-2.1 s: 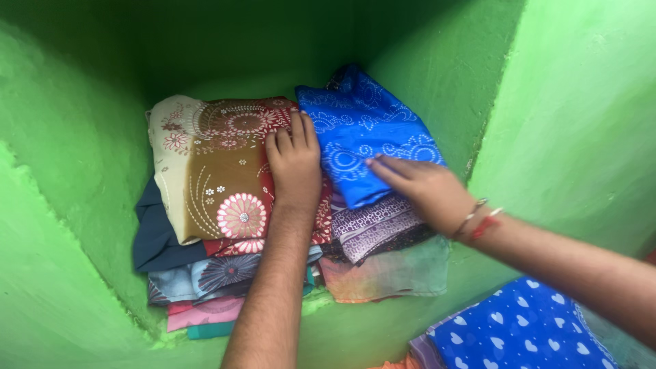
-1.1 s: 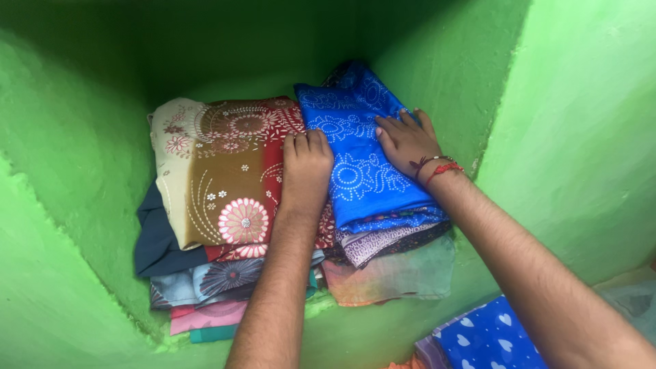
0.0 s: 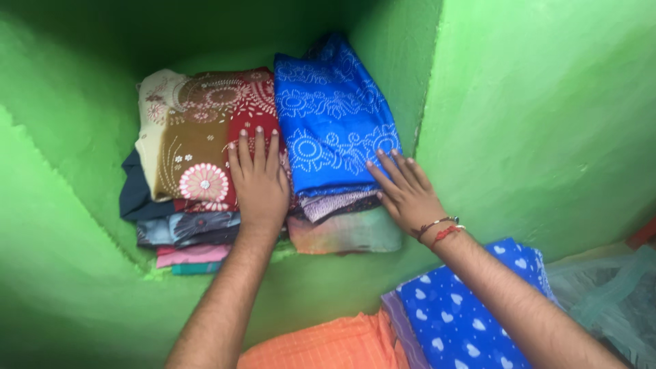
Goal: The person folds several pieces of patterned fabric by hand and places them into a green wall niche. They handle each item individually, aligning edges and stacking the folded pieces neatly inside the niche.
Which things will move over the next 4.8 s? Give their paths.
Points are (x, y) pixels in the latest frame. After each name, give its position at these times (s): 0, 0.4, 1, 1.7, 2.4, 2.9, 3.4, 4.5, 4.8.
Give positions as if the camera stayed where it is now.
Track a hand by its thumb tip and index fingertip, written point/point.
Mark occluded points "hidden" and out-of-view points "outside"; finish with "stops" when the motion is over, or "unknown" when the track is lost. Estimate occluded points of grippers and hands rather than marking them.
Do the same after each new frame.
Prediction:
blue fabric with white hearts: (466, 310) (466, 310) (466, 310) (466, 310) (466, 310) (479, 284) (481, 284) (486, 289) (484, 295)
left hand: (281, 162)/(272, 134) (288, 219)/(279, 186) (312, 282)/(294, 248) (367, 333)/(356, 300) (420, 359)/(407, 324) (452, 325)/(425, 306) (452, 327)/(445, 308) (467, 341)/(459, 319) (448, 352)/(434, 338)
right hand: (380, 193)/(370, 161) (419, 224)/(411, 203) (435, 290)/(426, 275) (460, 336)/(453, 322) (472, 352)/(454, 320) (474, 333)/(463, 308) (474, 353)/(462, 323) (502, 323)/(490, 318) (502, 328)/(500, 322)

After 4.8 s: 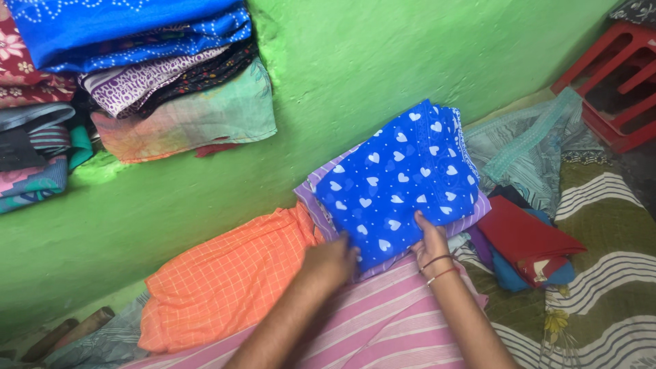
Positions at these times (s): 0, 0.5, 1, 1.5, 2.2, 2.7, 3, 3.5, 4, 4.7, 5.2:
blue fabric with white hearts: (400, 184) (406, 186) (412, 186) (425, 194) (416, 198) (426, 201) (421, 194) (423, 196) (420, 196) (438, 233) (438, 252)
left hand: (355, 251)/(344, 239) (359, 176)/(350, 147) (349, 176)/(360, 162) (370, 207)/(383, 192) (343, 191)/(352, 177) (406, 189)/(413, 163) (384, 179)/(375, 144) (388, 193)/(385, 167) (376, 189)/(375, 160) (381, 224)/(386, 203) (390, 251)/(382, 215)
right hand: (417, 214)/(418, 208) (418, 222)/(419, 213) (421, 224)/(421, 214) (435, 218)/(433, 211) (434, 226)/(432, 220) (434, 227)/(435, 219) (432, 227)/(435, 218) (434, 227)/(435, 220) (433, 228)/(434, 220) (482, 231)/(466, 224) (494, 262)/(479, 256)

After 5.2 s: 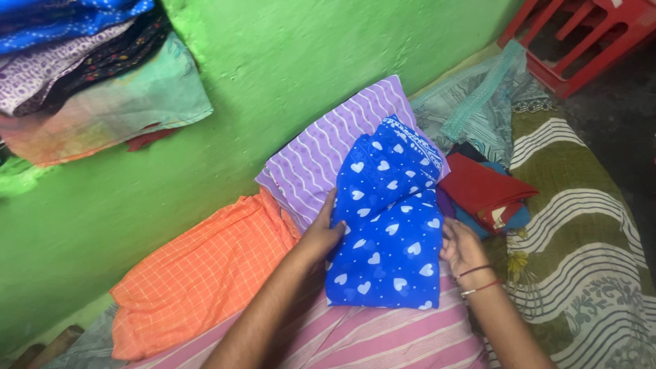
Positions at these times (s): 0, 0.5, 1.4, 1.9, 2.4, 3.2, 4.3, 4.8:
blue fabric with white hearts: (387, 217) (389, 218) (366, 213) (371, 216) (367, 217) (359, 206) (354, 204) (360, 188)
left hand: (347, 224)/(337, 190) (348, 217)/(361, 208) (328, 221)/(334, 204) (342, 229)/(346, 208) (332, 217)/(346, 210) (319, 206)/(325, 188) (318, 205)/(326, 180) (311, 194)/(318, 164)
right hand: (453, 220)/(440, 216) (430, 207)/(416, 203) (402, 210)/(375, 193) (405, 209)/(393, 195) (398, 213)/(388, 197) (397, 198)/(383, 180) (403, 198)/(388, 179) (420, 180)/(409, 163)

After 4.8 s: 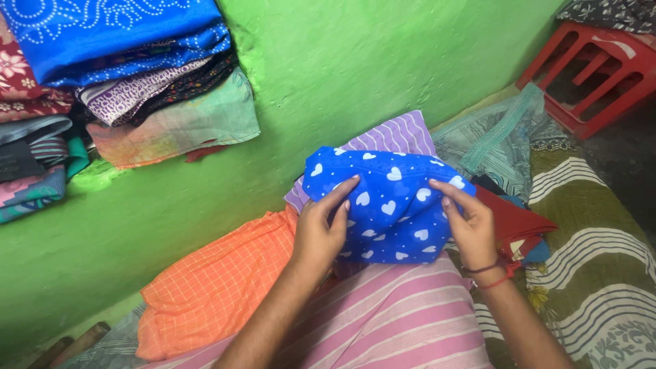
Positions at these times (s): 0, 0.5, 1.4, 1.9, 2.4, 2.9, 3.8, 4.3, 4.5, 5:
blue fabric with white hearts: (390, 203) (376, 221) (313, 244) (302, 216) (274, 223) (158, 205) outside outside outside outside
left hand: (348, 204)/(355, 178) (330, 208)/(334, 185) (251, 220)/(256, 194) (256, 223)/(243, 198) (179, 206)/(180, 171) (61, 233)/(4, 168) outside outside outside outside
right hand: (442, 199)/(433, 184) (427, 201)/(414, 186) (362, 208)/(345, 193) (378, 181)/(367, 160) (353, 175)/(350, 140) (280, 129)/(253, 125) (53, 41)/outside outside outside outside

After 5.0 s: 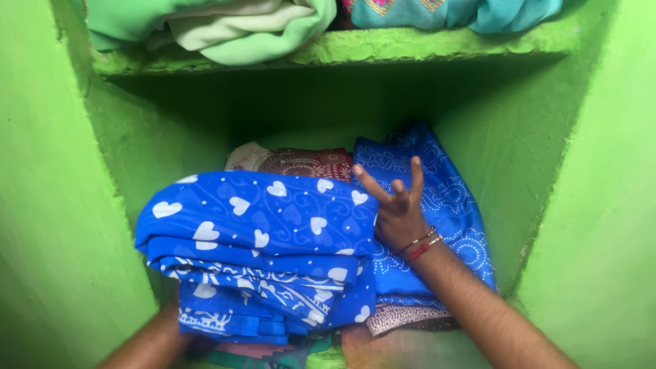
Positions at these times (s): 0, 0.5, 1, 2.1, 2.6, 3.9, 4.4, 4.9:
blue fabric with white hearts: (264, 248) (298, 195) (303, 197) (294, 193) (285, 193) (280, 200) stops
left hand: (238, 261)/(243, 234) (245, 184)/(252, 167) (227, 209)/(237, 184) (247, 210)/(245, 182) (248, 236)/(237, 204) (253, 317)/(249, 284) outside/(270, 337) outside/(340, 368)
right hand: (368, 195)/(345, 192) (368, 190)/(356, 171) (366, 186)/(362, 171) (366, 189)/(364, 180) (367, 188)/(366, 176) (468, 343)/(458, 306) outside outside

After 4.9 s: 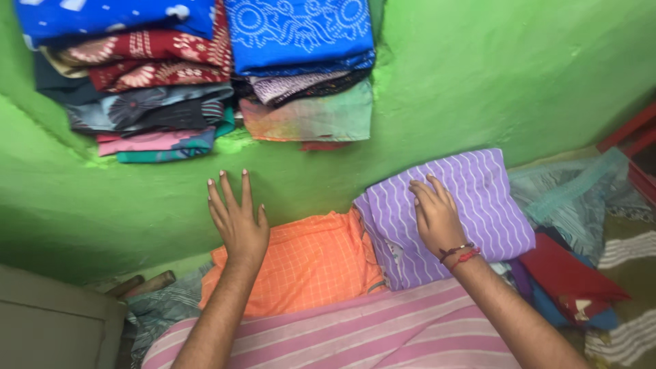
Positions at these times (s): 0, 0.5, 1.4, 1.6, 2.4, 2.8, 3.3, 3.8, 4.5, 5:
purple fabric with wavy white stripes: (451, 215) (451, 215) (446, 208) (445, 205) (449, 201) (455, 202) (460, 203) (466, 195) (457, 205) (451, 208)
left hand: (261, 208)/(245, 171) (312, 217)/(300, 183) (397, 261)/(384, 232) (401, 260)/(382, 233) (411, 234)/(410, 219) (406, 246)/(396, 222) (431, 268)/(435, 224) (413, 230)/(423, 199) (408, 265)/(409, 224) (397, 275)/(393, 259)
right hand: (419, 201)/(411, 187) (446, 228)/(441, 218) (472, 259)/(471, 250) (464, 261)/(466, 249) (453, 266)/(452, 239) (445, 260)/(446, 233) (444, 261)/(437, 243) (485, 257)/(484, 251) (463, 251)/(447, 245) (457, 251)/(447, 249)

